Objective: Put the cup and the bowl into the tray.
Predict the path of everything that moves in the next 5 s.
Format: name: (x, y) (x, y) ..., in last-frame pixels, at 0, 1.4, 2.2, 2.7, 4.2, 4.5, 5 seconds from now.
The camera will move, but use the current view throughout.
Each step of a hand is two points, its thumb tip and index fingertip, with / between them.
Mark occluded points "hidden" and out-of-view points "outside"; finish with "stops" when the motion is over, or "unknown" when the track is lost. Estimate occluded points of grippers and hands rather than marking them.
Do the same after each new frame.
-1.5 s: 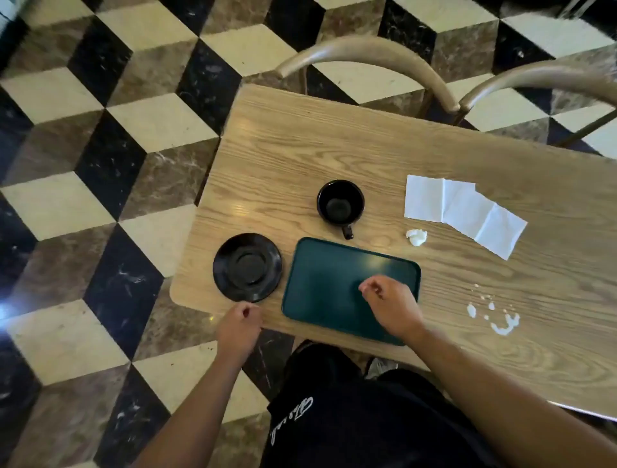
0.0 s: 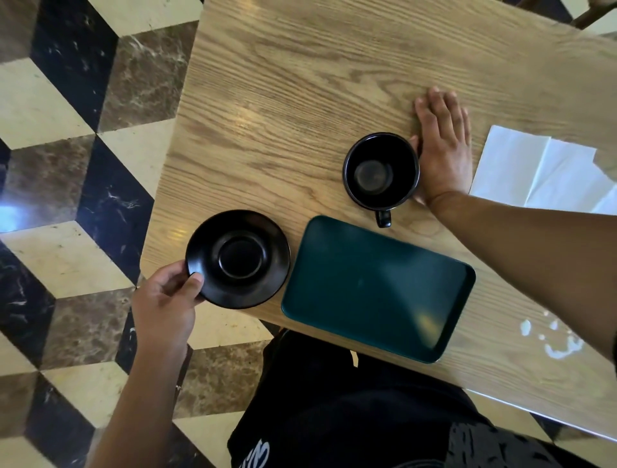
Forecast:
black saucer: (238, 259) (339, 290) (329, 292) stops
black cup: (381, 172) (381, 172) (381, 172) (381, 172) (447, 233) (431, 283) (415, 279)
left hand: (201, 277)/(199, 261) (299, 283)/(294, 265) (288, 288)/(283, 273) (303, 191)/(302, 163) (308, 191)/(313, 159) stops
right hand: (423, 135)/(428, 99) (424, 138)/(427, 101) (423, 138)/(426, 102) (421, 137)/(426, 102) (403, 265)/(486, 213) (396, 312)/(462, 257) (379, 311)/(455, 248)

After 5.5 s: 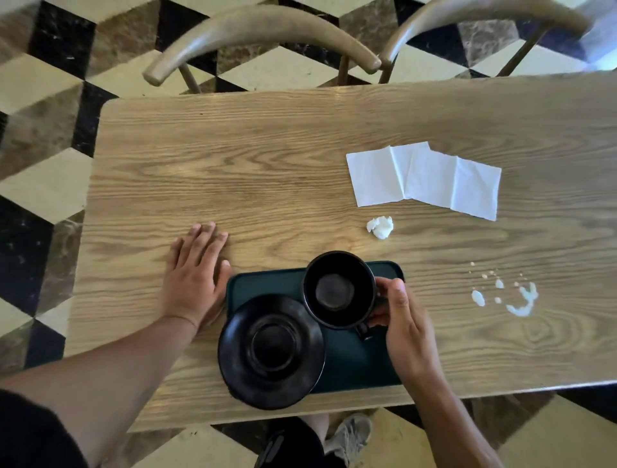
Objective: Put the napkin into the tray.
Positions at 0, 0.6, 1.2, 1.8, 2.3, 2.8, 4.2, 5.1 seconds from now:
white paper napkin: (386, 174) (380, 175) (390, 156) (387, 416) (366, 358) (364, 351) (334, 356) (334, 356)
white paper napkin: (454, 182) (454, 182) (454, 182) (454, 182) (454, 182) (454, 182) (399, 196) (368, 371)
right hand: (399, 280)/(366, 282) (399, 174)/(402, 174) (414, 171)/(415, 165) (384, 393)/(383, 382) (382, 349)/(393, 322) (367, 358)/(388, 337) (425, 203)/(427, 197) (381, 344)/(377, 341)

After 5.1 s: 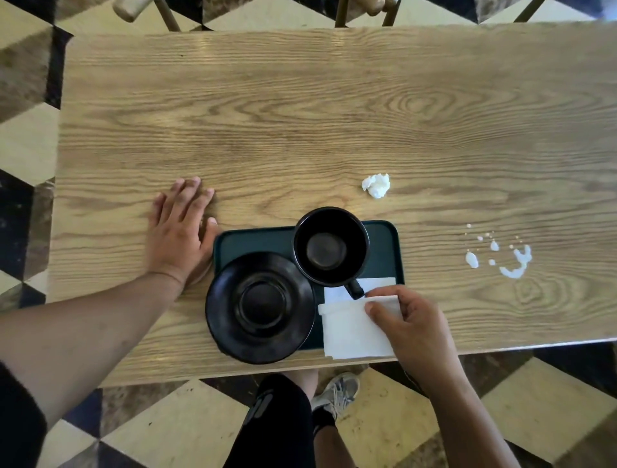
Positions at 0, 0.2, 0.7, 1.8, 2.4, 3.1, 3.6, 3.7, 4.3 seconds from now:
white paper napkin: (359, 328) (357, 321) (362, 311) stops
crumpled white tissue: (376, 185) (376, 185) (376, 185) (376, 185) (376, 185) (386, 258) (379, 253) stops
right hand: (373, 303)/(368, 300) (373, 295)/(369, 295) (379, 285)/(375, 290) (366, 306)/(375, 282) (396, 227)/(393, 216) (388, 263)/(385, 244) (389, 282)/(386, 273) (381, 292)/(379, 279) (387, 288)/(383, 278)

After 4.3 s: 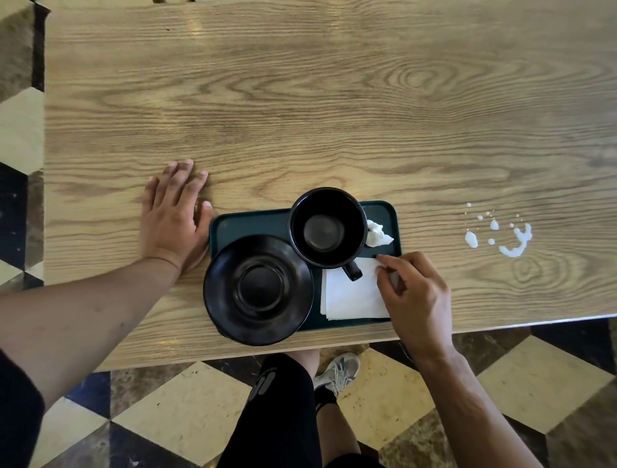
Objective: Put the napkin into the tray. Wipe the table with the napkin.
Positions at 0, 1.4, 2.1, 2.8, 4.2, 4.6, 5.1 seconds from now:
white paper napkin: (359, 290) (446, 276) (456, 259) (425, 209) (521, 180) (495, 209) (466, 242)
left hand: (204, 202)/(197, 173) (464, 151)/(478, 120) (447, 128)/(457, 114) (437, 129)/(445, 113) (433, 128)/(444, 113) stops
right hand: (385, 269)/(381, 259) (490, 304)/(510, 298) (468, 259)/(470, 250) (443, 208)/(431, 209) (546, 182)/(530, 173) (516, 213)/(502, 208) (481, 252)/(480, 241)

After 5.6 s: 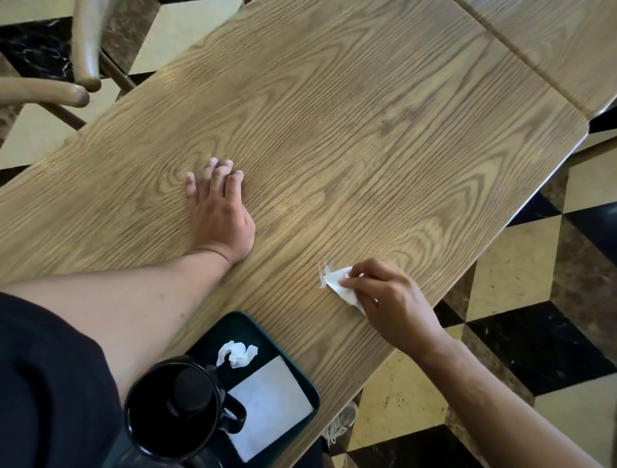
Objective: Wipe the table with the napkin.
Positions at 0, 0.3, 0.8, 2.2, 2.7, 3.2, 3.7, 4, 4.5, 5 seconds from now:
white paper napkin: (342, 285) (370, 237) (372, 275) (383, 257) (336, 270) (321, 251) (327, 300) (359, 304) (324, 281) (390, 226)
right hand: (355, 287)/(346, 283) (386, 234)/(371, 230) (389, 264)/(374, 264) (391, 254)/(383, 249) (344, 259)/(344, 252) (332, 259)/(322, 236) (341, 298)/(320, 300) (368, 298)/(356, 290) (333, 286)/(328, 282) (402, 221)/(393, 208)

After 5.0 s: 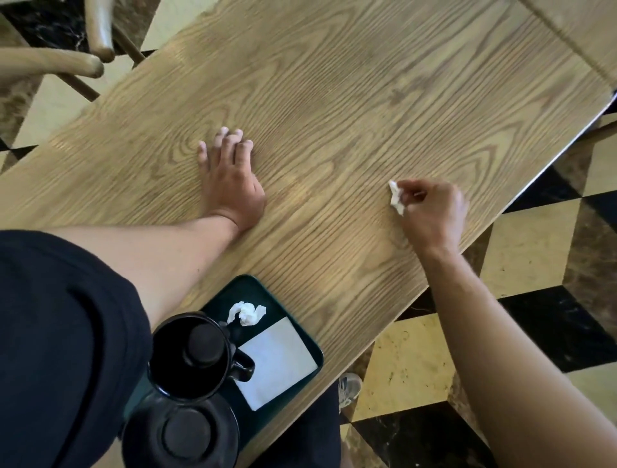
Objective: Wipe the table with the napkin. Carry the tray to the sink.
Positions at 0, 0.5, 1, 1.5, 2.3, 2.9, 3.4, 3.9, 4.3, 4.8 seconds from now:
white paper napkin: (396, 197) (324, 277) (385, 233) (341, 268) (276, 276) (237, 300) (243, 300) stops
left hand: (244, 172)/(246, 147) (242, 172)/(246, 149) (242, 170)/(246, 149) (241, 171)/(246, 152) (202, 209)/(205, 184) (87, 344)/(78, 321) outside outside outside outside
right hand: (408, 191)/(399, 178) (337, 280)/(331, 274) (383, 231)/(381, 228) (338, 257)/(336, 256) (268, 281)/(260, 282) (237, 293)/(225, 290) (340, 339)/(323, 305) (381, 411)/(380, 400) (391, 446)/(404, 463) (355, 381)/(365, 397)

